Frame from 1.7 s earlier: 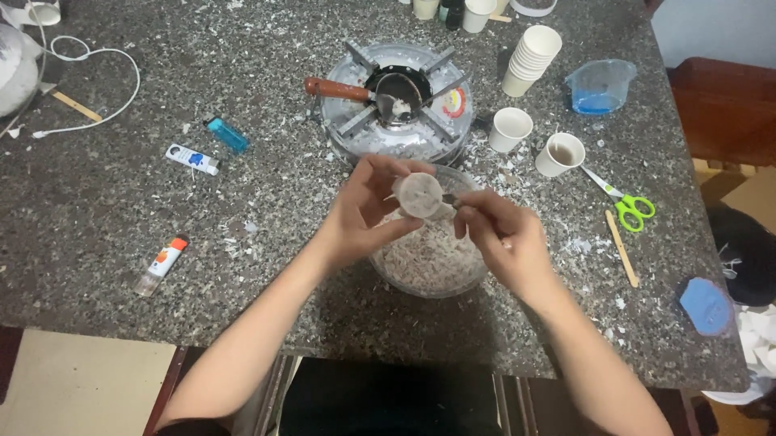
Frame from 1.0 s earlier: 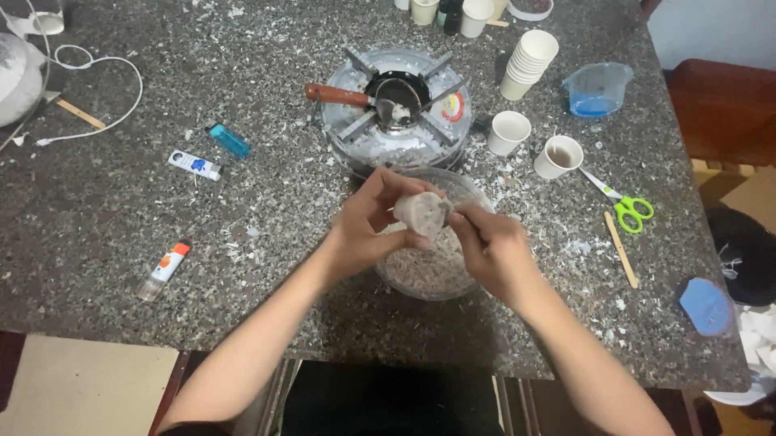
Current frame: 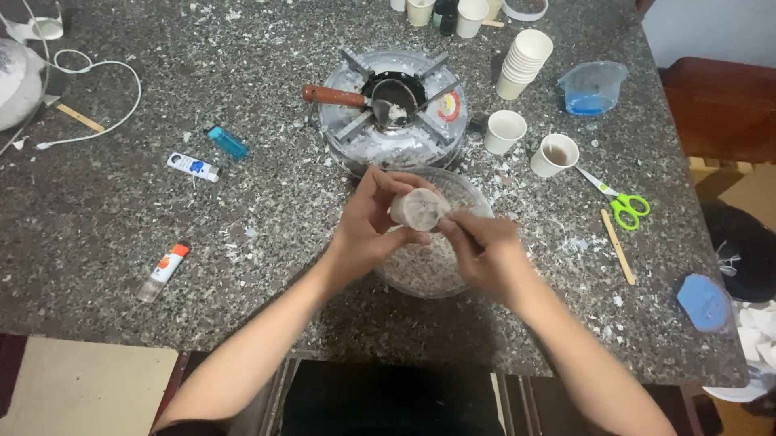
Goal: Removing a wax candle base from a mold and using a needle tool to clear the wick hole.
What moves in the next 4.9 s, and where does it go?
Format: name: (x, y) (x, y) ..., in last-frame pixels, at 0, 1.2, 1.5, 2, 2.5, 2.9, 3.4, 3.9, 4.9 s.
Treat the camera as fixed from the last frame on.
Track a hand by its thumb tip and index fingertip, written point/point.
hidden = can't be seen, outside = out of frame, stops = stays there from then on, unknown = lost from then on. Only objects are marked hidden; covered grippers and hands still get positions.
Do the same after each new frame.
white wax candle: (417, 210) (423, 216) (424, 219) (424, 225) (425, 228) (424, 225) (419, 220) (419, 217) (409, 195)
small metal needle tool: (441, 216) (443, 221) (443, 221) (441, 228) (444, 221) (442, 235) (448, 218) (446, 218) (436, 225)
left hand: (434, 240)/(409, 194) (438, 249)/(419, 203) (439, 248)/(422, 203) (434, 249)/(431, 205) (433, 256)/(436, 209) (431, 249)/(444, 205) (431, 249)/(419, 202) (438, 247)/(414, 202) (428, 222)/(419, 167)
right hand: (436, 223)/(439, 233) (438, 227)/(441, 256) (444, 220)/(448, 254) (440, 223)/(442, 246) (447, 219)/(442, 248) (441, 232)/(446, 259) (451, 213)/(444, 241) (450, 216)/(443, 252) (441, 230)/(434, 187)

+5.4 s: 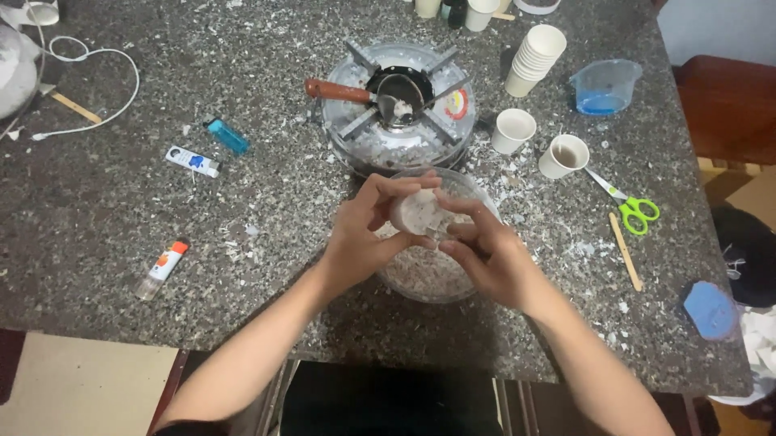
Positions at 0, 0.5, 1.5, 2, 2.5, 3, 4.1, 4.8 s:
white wax candle: (418, 211) (423, 216) (418, 223) (419, 213) (422, 214) (428, 220) (434, 231) (434, 230)
small metal needle tool: (439, 234) (441, 234) (440, 236) (442, 235) (443, 235) (446, 240) (458, 228) (458, 230)
left hand: (438, 243)/(419, 194) (443, 245)/(423, 200) (439, 258)/(423, 209) (435, 248)/(427, 189) (433, 248)/(435, 184) (437, 252)/(440, 186) (439, 262)/(447, 198) (441, 262)/(445, 198)
right hand: (444, 246)/(440, 204) (446, 245)/(440, 210) (452, 242)/(441, 215) (446, 243)/(439, 194) (448, 243)/(443, 203) (455, 248)/(447, 212) (467, 241)/(452, 220) (466, 241)/(452, 218)

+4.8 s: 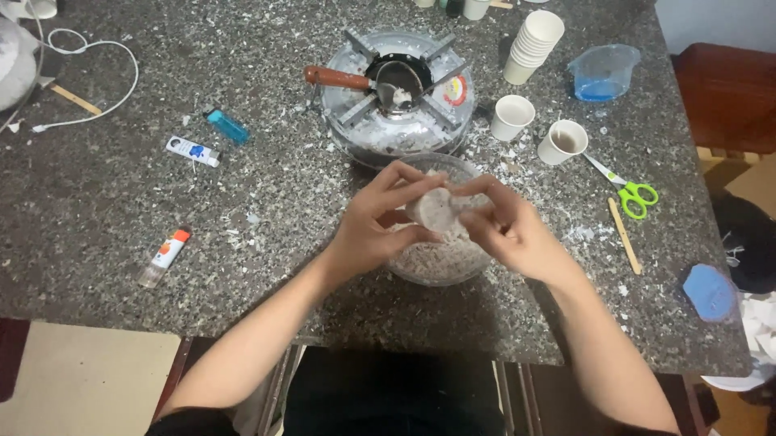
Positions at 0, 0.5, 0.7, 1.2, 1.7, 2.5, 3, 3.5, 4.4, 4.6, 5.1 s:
white wax candle: (434, 210) (431, 204) (430, 204) (432, 211) (430, 207) (423, 189) (427, 198) (426, 200) (395, 168) (386, 159) (403, 174)
small metal needle tool: (458, 210) (449, 220) (447, 223) (455, 209) (448, 208) (445, 217) (437, 224) (439, 220) hidden hidden (432, 195)
left hand: (441, 240)/(445, 176) (437, 234)/(441, 168) (436, 230)/(439, 168) (439, 238)/(444, 177) (438, 232)/(446, 177) (398, 185)/(429, 158) (402, 191)/(436, 166) (402, 193)/(436, 170) (385, 162)/(410, 140) (378, 166)/(396, 138) (413, 202)/(408, 150)
right hand: (466, 220)/(452, 198) (458, 229)/(444, 192) (455, 236)/(443, 191) (464, 221)/(448, 198) (457, 223)/(448, 190) (443, 224)/(446, 169) (441, 229)/(443, 182) (443, 229)/(444, 191) (475, 167)/(466, 136) (446, 182)/(425, 160) (434, 202)/(434, 165)

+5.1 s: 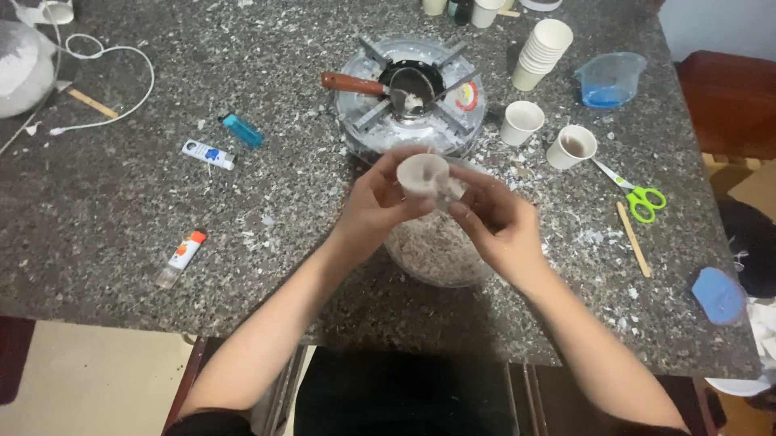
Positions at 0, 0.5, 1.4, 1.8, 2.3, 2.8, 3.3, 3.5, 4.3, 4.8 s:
white wax candle: (423, 177) (435, 190) (436, 186) (439, 193) stops
small metal needle tool: (452, 197) (453, 216) (471, 187) (472, 190) (470, 193) (458, 201) (455, 206) (467, 201) (471, 196) (457, 204)
left hand: (433, 205)/(428, 154) (452, 223)/(444, 155) (454, 219)/(446, 159) (453, 226)/(449, 168) stops
right hand: (454, 205)/(453, 168) (456, 219)/(451, 165) (488, 190)/(470, 198) (481, 193)/(465, 206) (477, 198)/(465, 208) (463, 203)/(458, 206) (463, 212)/(460, 213) (474, 203)/(469, 203) (479, 196)/(472, 201) (464, 205)/(458, 212)

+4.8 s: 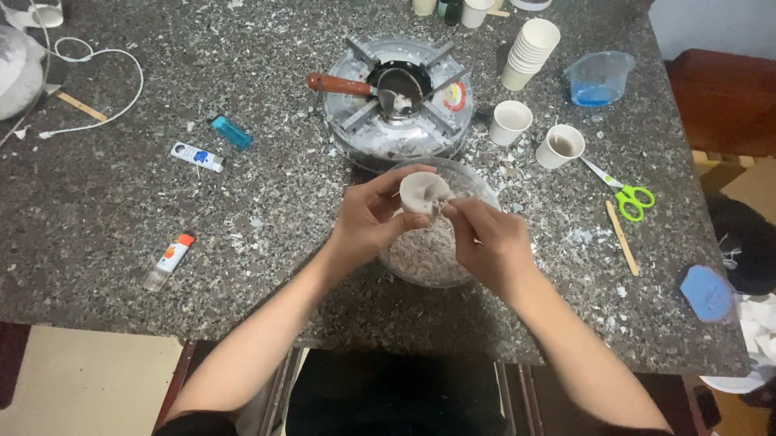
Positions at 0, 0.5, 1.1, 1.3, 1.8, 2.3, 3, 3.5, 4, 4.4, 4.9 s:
small metal needle tool: (443, 205) (442, 203) (441, 204) (452, 197) (442, 203) (449, 205) (440, 206) (461, 191) (454, 209) (454, 204) (460, 192)
right hand: (449, 205)/(444, 212) (450, 204)/(444, 213) (450, 206)/(446, 213) (461, 196)/(455, 205) (450, 208)/(447, 214) (455, 208)/(454, 215) (446, 214)/(444, 215) (467, 194)/(458, 196) (446, 214)/(443, 172) (454, 212)/(451, 187) (460, 204)/(466, 201)

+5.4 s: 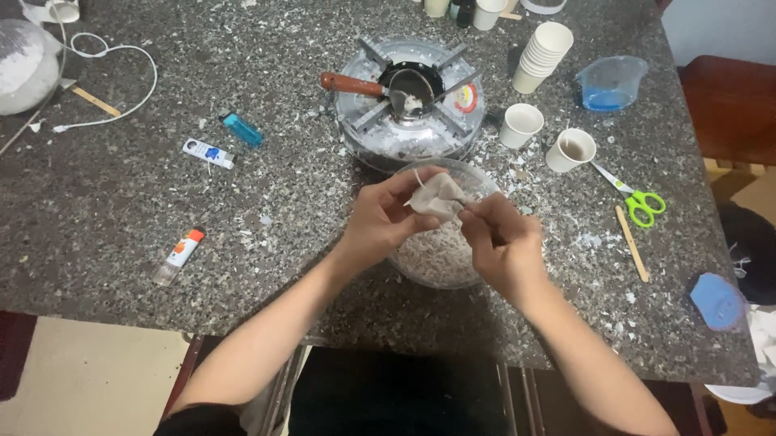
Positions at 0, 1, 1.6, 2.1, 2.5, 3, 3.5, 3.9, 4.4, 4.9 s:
small metal needle tool: (461, 203) (454, 215) (448, 220) (450, 221) (458, 214) (453, 211) (472, 206) (462, 194) (457, 205) (464, 202)
right hand: (466, 212)/(463, 223) (458, 217)/(456, 182) (456, 222)/(460, 197) (456, 221)/(462, 195) (464, 215)/(462, 192) (461, 218)/(461, 199) (465, 216)/(476, 205) (463, 204)/(460, 202) (457, 210)/(455, 208) (465, 197)/(458, 199)

